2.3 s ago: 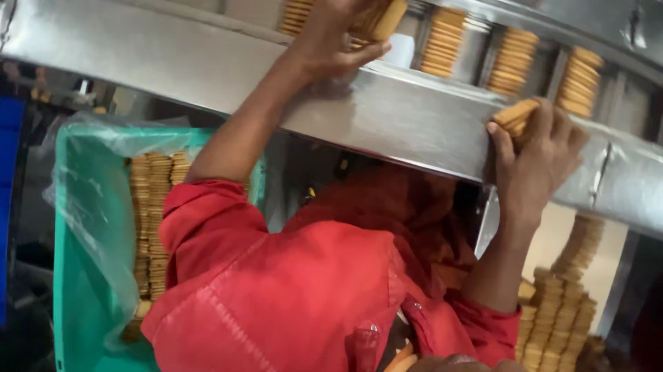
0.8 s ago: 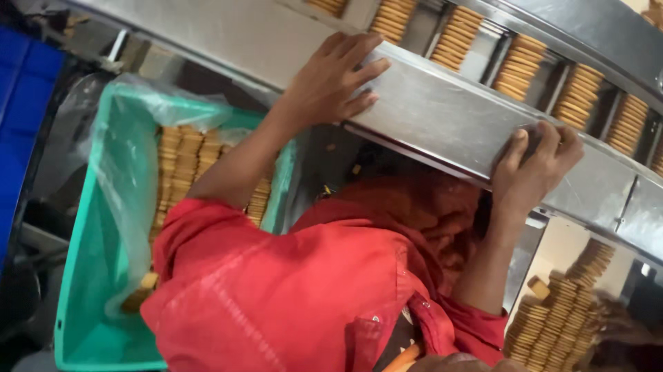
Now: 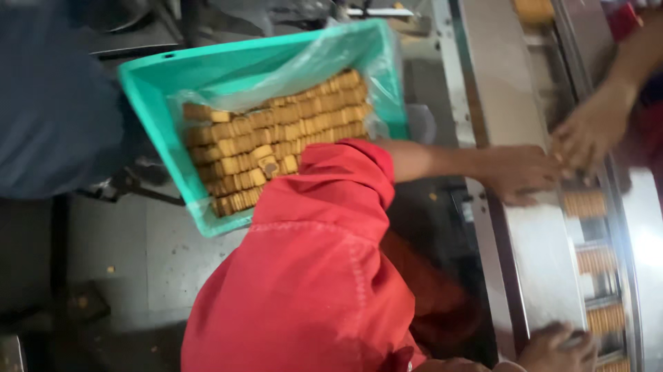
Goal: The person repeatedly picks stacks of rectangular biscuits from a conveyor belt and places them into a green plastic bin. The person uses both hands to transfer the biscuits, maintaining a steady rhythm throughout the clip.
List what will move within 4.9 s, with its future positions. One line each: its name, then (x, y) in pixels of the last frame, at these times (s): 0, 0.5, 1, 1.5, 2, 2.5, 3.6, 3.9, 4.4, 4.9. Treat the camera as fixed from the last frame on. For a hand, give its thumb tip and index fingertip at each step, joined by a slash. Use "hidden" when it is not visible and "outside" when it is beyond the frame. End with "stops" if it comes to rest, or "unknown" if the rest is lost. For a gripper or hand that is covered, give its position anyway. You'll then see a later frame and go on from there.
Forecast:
left hand: (534, 206)/(555, 189) (534, 218)/(558, 205) (564, 265)/(619, 251) outside outside outside outside outside outside outside
right hand: (567, 331)/(585, 336) (569, 331)/(592, 347) (543, 322)/(598, 346) outside outside outside unknown

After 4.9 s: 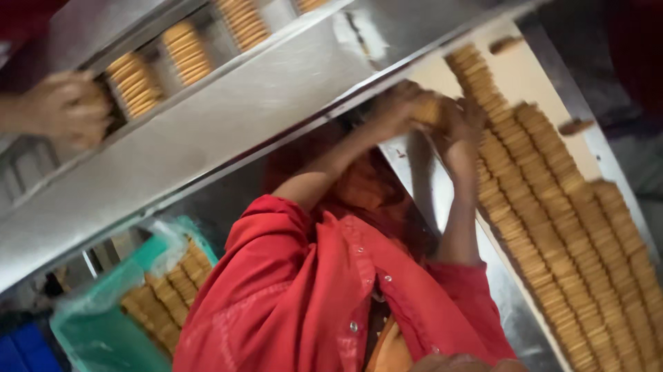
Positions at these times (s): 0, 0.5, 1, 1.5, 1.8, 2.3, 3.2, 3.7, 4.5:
stack of rectangular biscuits: (423, 106) (395, 64) (179, 35) (233, 10) hidden hidden hidden hidden hidden
stack of rectangular biscuits: (441, 116) (437, 121) (239, 56) outside hidden hidden hidden hidden hidden
stack of rectangular biscuits: hidden hidden hidden hidden (449, 118) (454, 149) (347, 80) (188, 49) hidden
stack of rectangular biscuits: hidden hidden hidden hidden (468, 149) (476, 172) (412, 114) outside hidden
left hand: (425, 129)/(433, 95) (426, 106)/(442, 82) (199, 53)/(194, 20) (235, 71)/(234, 49) (376, 162)/(392, 146) (436, 157)/(463, 136) (347, 98)/(358, 61) (210, 55)/(208, 33) (419, 134)/(452, 108)
right hand: (421, 126)/(447, 101) (408, 133)/(444, 96) (246, 77)/(247, 30) (317, 37)/outside (364, 164)/(376, 131) (475, 190)/(495, 170) (394, 130)/(417, 94) (246, 12)/outside (427, 162)/(460, 143)

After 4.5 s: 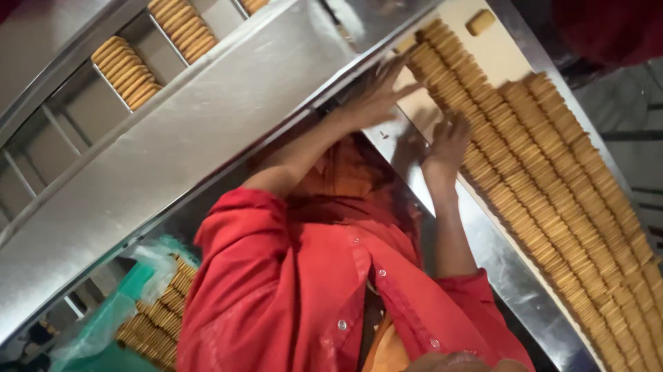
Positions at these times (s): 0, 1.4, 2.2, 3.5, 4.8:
stack of rectangular biscuits: hidden (187, 91) (200, 101) hidden hidden
left hand: (401, 115)/(428, 84) (246, 104)/(238, 70) (222, 105)/(197, 78) unknown
right hand: (413, 141)/(442, 117) (278, 78)/(276, 30) (354, 97)/(366, 64) (287, 74)/(289, 37) (404, 140)/(429, 111)

